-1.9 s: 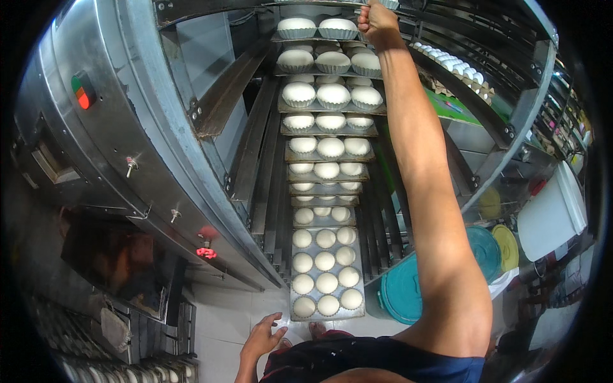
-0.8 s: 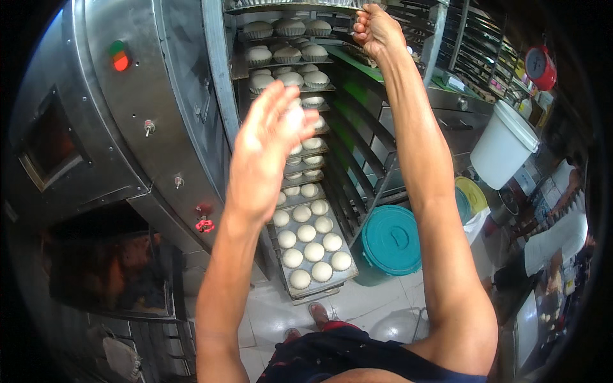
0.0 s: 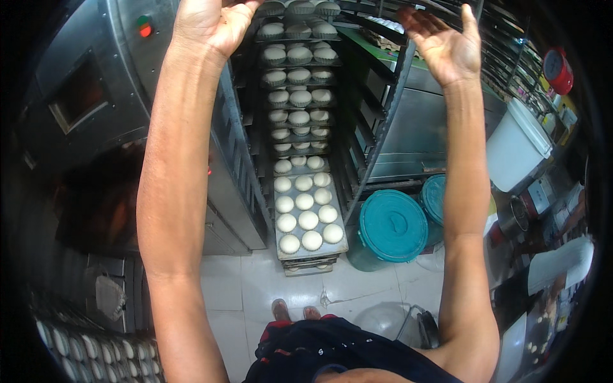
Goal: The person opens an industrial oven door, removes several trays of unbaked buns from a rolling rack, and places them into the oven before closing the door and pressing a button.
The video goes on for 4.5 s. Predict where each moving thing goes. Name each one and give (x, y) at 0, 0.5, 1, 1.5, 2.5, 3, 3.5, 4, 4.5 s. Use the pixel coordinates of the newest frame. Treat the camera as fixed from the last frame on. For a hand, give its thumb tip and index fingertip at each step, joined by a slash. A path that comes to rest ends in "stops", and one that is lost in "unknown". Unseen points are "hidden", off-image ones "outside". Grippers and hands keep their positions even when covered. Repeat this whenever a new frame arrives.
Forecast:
metal tray of unbaked buns: outside outside hidden outside (92, 248) (91, 206) (96, 192) (101, 180) (116, 162)
right hand: outside/(421, 0) (539, 63)/(515, 47) unknown

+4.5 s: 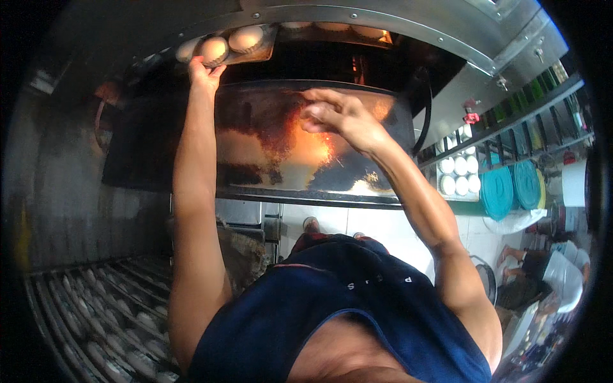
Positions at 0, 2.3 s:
left hand: (201, 56)/(206, 58) (363, 260)/(356, 250)

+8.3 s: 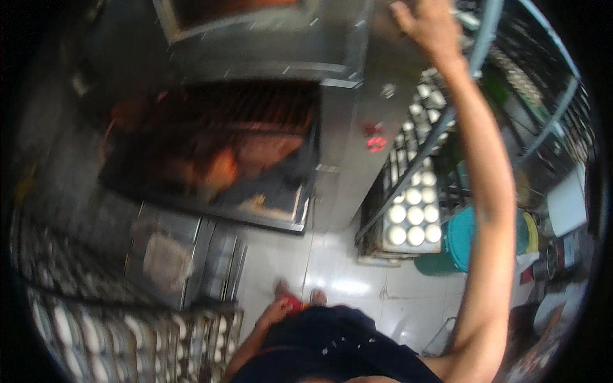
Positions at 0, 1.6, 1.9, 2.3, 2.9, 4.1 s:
metal tray of unbaked buns: hidden hidden (475, 46) (475, 46) (490, 34) (512, 47)
left hand: (291, 305)/(290, 302) (278, 317)/(277, 313) (282, 311)/(278, 307) (306, 299)/(300, 297) (340, 287)/(332, 287) (357, 271)/(347, 267)
right hand: (405, 1)/outside outside (456, 104)/(457, 98) (488, 73)/(481, 74) (478, 35)/(473, 41) (494, 45)/(490, 45)

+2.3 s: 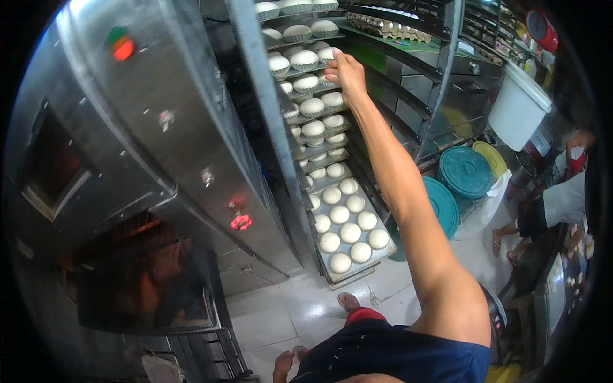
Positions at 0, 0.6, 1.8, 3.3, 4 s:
metal tray of unbaked buns: (296, 10) (297, 11) (302, 12) (435, 71) (533, 312)
left hand: (294, 352)/(290, 351) (316, 331)/(310, 331) (317, 315)/(309, 313) (430, 125)/(426, 83) unknown
right hand: (337, 51)/(332, 57) (320, 12)/(319, 23) (336, 12)/(332, 16) (519, 82)/(497, 72) (582, 237)/(574, 223)

